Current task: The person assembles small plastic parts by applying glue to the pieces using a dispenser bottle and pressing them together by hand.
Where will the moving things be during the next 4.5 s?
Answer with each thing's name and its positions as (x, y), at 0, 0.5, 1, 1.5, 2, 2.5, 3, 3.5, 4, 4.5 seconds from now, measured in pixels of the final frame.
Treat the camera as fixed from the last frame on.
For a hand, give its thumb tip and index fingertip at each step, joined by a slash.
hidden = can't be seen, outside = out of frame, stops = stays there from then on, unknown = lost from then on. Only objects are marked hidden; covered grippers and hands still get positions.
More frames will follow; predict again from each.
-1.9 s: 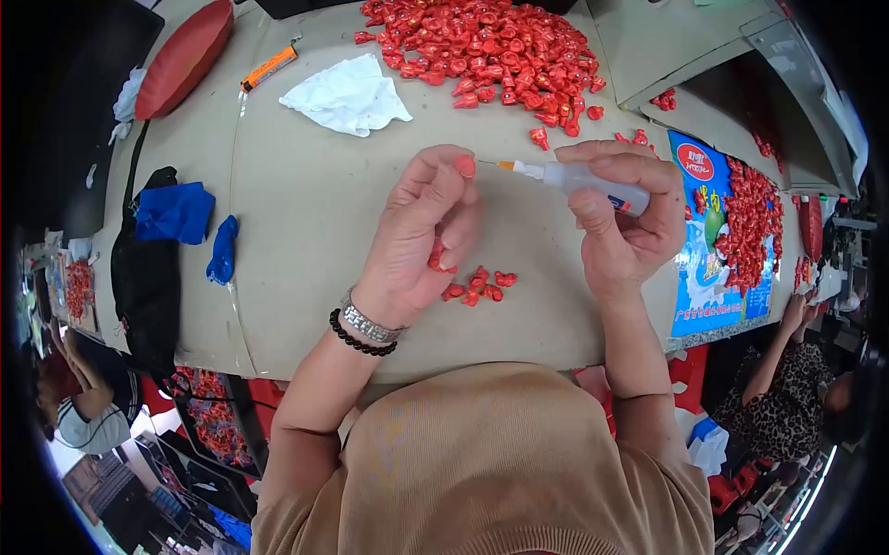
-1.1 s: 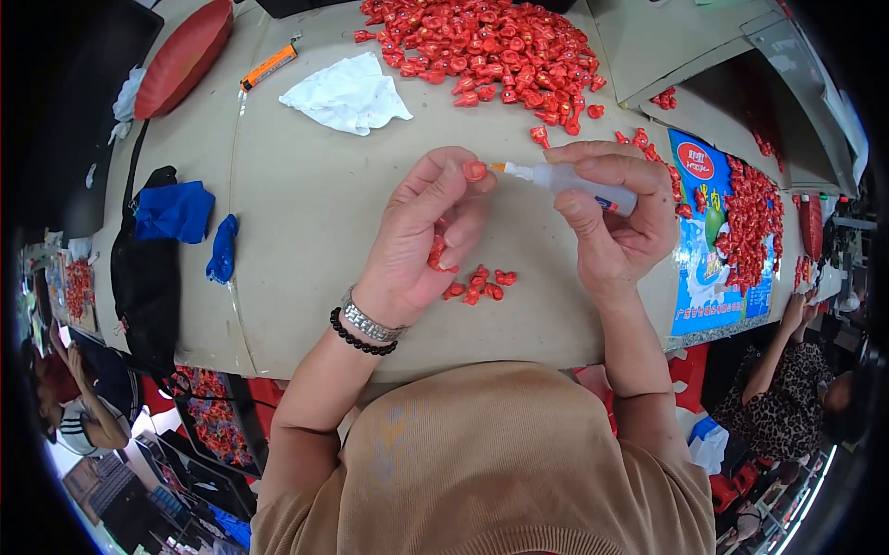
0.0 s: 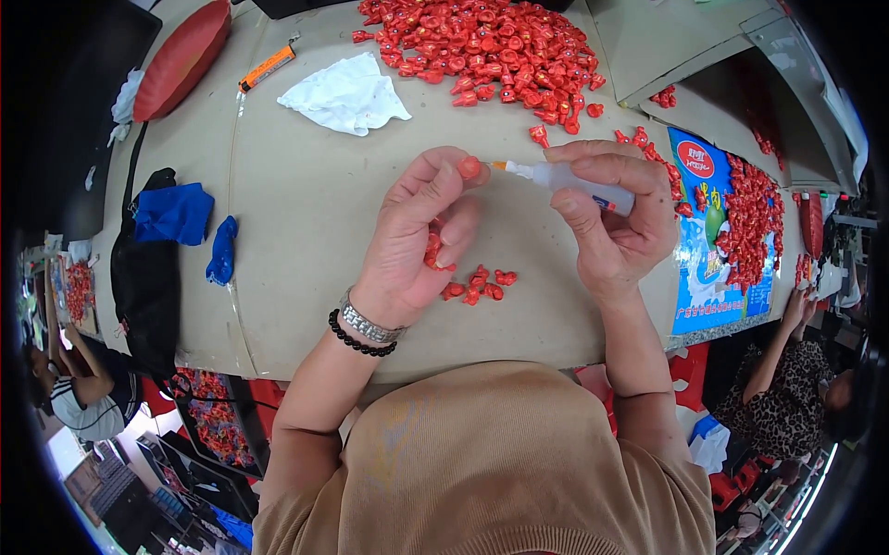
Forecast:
glue bottle with orange nozzle: (572, 182) (573, 179) (574, 177) (570, 178) (574, 160) (475, 274) (459, 295) (487, 227) (525, 176) (566, 166)
small red plastic part: (469, 168) (466, 169) (467, 169) (472, 175) (434, 158) (361, 121) (363, 122) (364, 122) (371, 117) (474, 180)
small red plastic mating part: (453, 290) (453, 290) (453, 290) (453, 290) (453, 290) hidden hidden hidden hidden (531, 162)
handful of red plastic parts: (435, 250) (434, 251) (437, 250) (440, 253) (415, 237) (364, 199) (365, 201) (365, 203) (371, 201) (440, 253)
left hand: (439, 162)/(465, 163) (440, 167)/(464, 164) (435, 158)/(471, 171) (441, 162)/(474, 173) (405, 155)/(436, 156) (336, 123)/(365, 122) unknown

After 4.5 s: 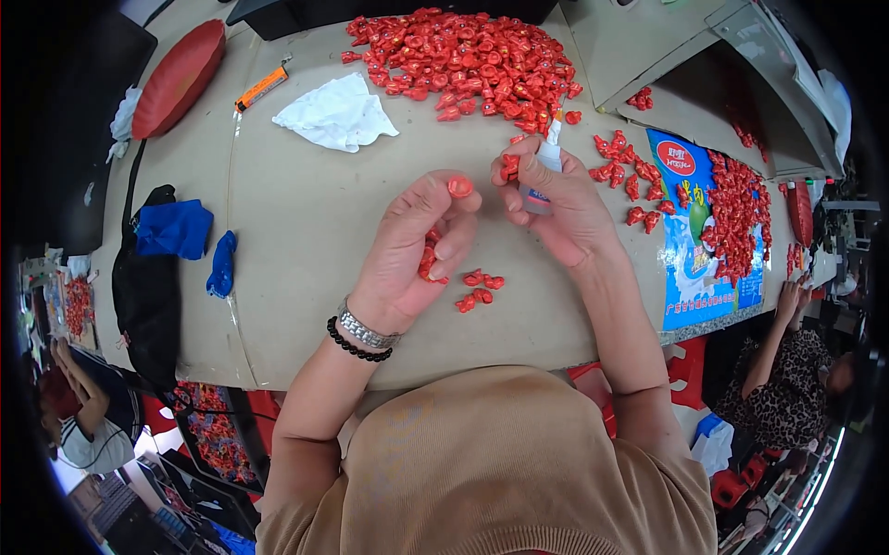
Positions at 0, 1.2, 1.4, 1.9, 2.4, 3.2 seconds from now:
glue bottle with orange nozzle: (545, 169) (553, 167) (554, 172) (538, 190) stops
small red plastic mating part: (510, 166) (492, 164) (492, 170) (471, 180) (472, 190) (479, 186)
handful of red plastic parts: (429, 258) (429, 258) (431, 260) (419, 242) (406, 224) hidden
left hand: (428, 176)/(463, 189) (436, 172)/(458, 178) (442, 179)/(460, 171) (454, 189)/(448, 169) (459, 199)/(451, 180) (458, 192)/(466, 187)
right hand: (523, 152)/(512, 159) (507, 165)/(507, 156) (506, 170)/(504, 157) (483, 187)/(487, 175) (479, 198)/(485, 191) (491, 187)/(494, 185)

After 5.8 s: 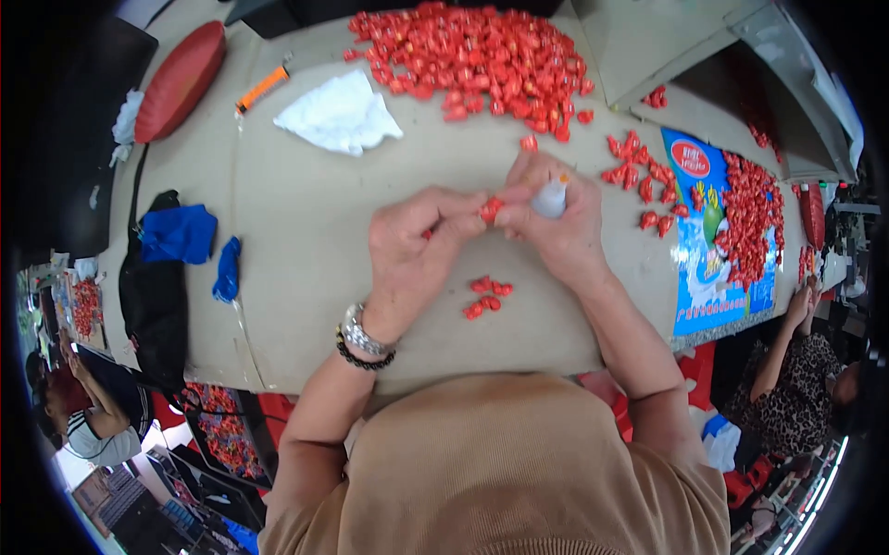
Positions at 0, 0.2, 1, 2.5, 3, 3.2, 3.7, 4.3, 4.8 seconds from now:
glue bottle with orange nozzle: (551, 198) (550, 207) (547, 206) (547, 206) (546, 205) (547, 206) (548, 193) (622, 176) (575, 181)
small red plastic part: (486, 212) (488, 219) (487, 218) (486, 218) (486, 217) (487, 218) (480, 209) (590, 197) hidden
small red plastic mating part: (495, 207) (497, 215) (495, 214) (495, 213) (495, 212) (495, 213) (498, 206) (601, 198) hidden
handful of red plastic parts: (426, 233) (432, 240) (430, 239) (432, 242) (432, 241) (432, 242) (435, 232) (384, 226) (436, 209)
left hand: (475, 216)/(479, 201) (477, 227)/(480, 213) (480, 223)/(484, 207) (479, 226)/(483, 211) (478, 225)/(482, 210) (478, 225)/(483, 210) (486, 217)/(482, 191) (343, 167)/(389, 160) (417, 192)/(425, 171)
right hand: (495, 215)/(506, 204) (498, 217)/(510, 209) (494, 218)/(505, 210) (495, 215)/(504, 209) (495, 216)/(503, 208) (496, 216)/(503, 208) (497, 209)/(499, 193) (609, 194)/(614, 183) (541, 192)/(531, 166)

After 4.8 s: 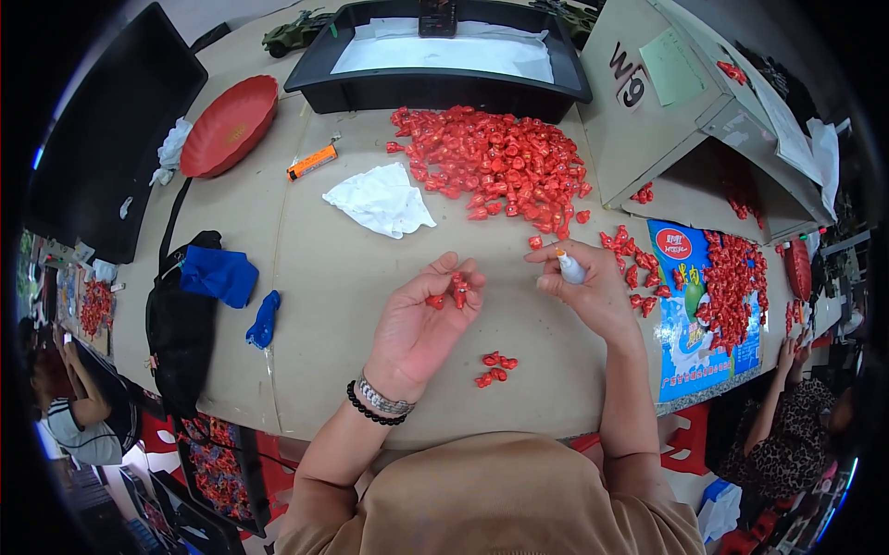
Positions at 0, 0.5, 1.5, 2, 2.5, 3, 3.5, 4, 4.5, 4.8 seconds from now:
glue bottle with orange nozzle: (571, 269) (551, 257) (549, 276) stops
small red plastic part: (436, 301) (475, 276) (465, 267) (468, 268) (471, 268) (468, 267) stops
left hand: (444, 274)/(451, 257) (465, 278)/(474, 251) (447, 265)/(474, 264) (447, 264)/(473, 267) (446, 265)/(473, 268) (446, 265)/(472, 263) (453, 266)/(469, 260) (457, 269)/(458, 252) stops
right hand: (543, 279)/(536, 257) (536, 287)/(533, 244) (536, 295)/(555, 266) stops

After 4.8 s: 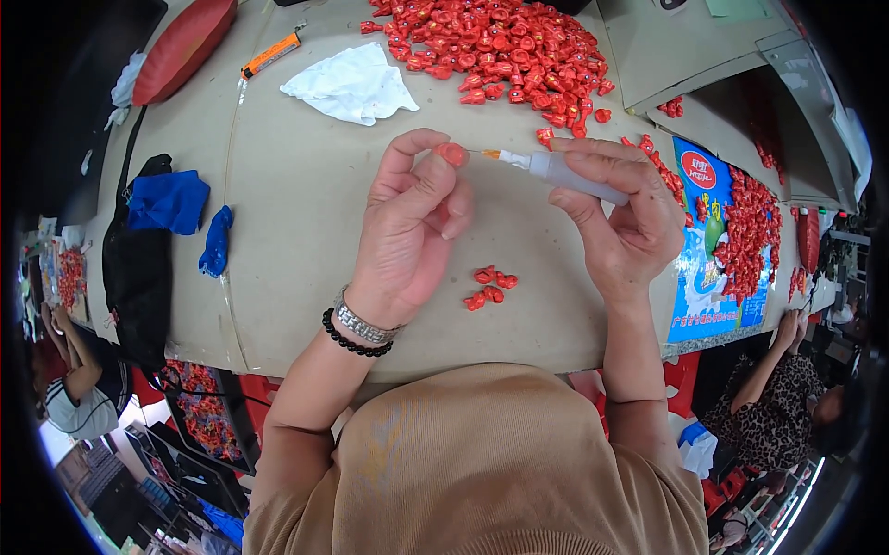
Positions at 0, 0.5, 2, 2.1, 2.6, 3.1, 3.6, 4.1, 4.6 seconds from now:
glue bottle with orange nozzle: (567, 173) (560, 175) (566, 165) (569, 165) (559, 172) (564, 170) (561, 170) (585, 154) (553, 201)
handful of red plastic parts: hidden hidden (442, 207) (442, 206) (449, 212) (450, 213) (454, 214) (452, 216) (390, 167)
small red plastic part: (451, 154) hidden (447, 156) (448, 157) (455, 163) (456, 165) (463, 166) (463, 166) (383, 112)
right hand: (558, 186)/(577, 160) (553, 187)/(569, 162) (553, 180)/(575, 146) (557, 178)/(580, 146) (554, 186)/(566, 153) (561, 184)/(573, 151) (557, 184)/(570, 151) (574, 165)/(595, 128) (527, 230)/(535, 199)

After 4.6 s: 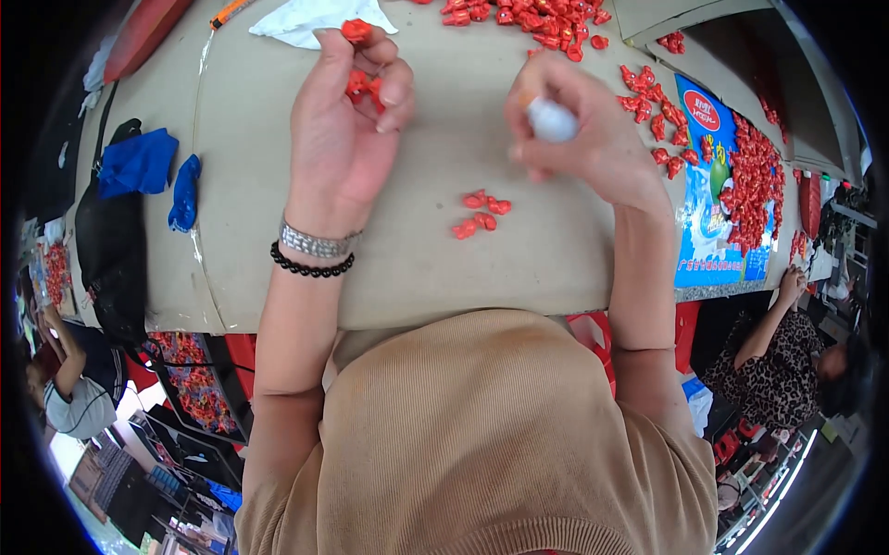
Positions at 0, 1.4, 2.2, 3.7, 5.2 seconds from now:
glue bottle with orange nozzle: (550, 119) (528, 128) (587, 96) (542, 125) (539, 122)
handful of red plastic parts: (365, 87) (386, 103) hidden hidden hidden
small red plastic part: (357, 31) (396, 43) (477, 88) (469, 115) (467, 113)
small red plastic mating part: (475, 200) hidden (513, 78) (489, 106) (485, 105)
left hand: (317, 29)/(377, 36) (379, 47)/(397, 39) (469, 90)/(473, 88) (471, 119)/(466, 119) (467, 116)/(465, 118)
right hand: (521, 153)/(530, 116) (522, 135)/(524, 120) (526, 94)/(530, 81) (487, 129)/(507, 121) (483, 128)/(508, 121)

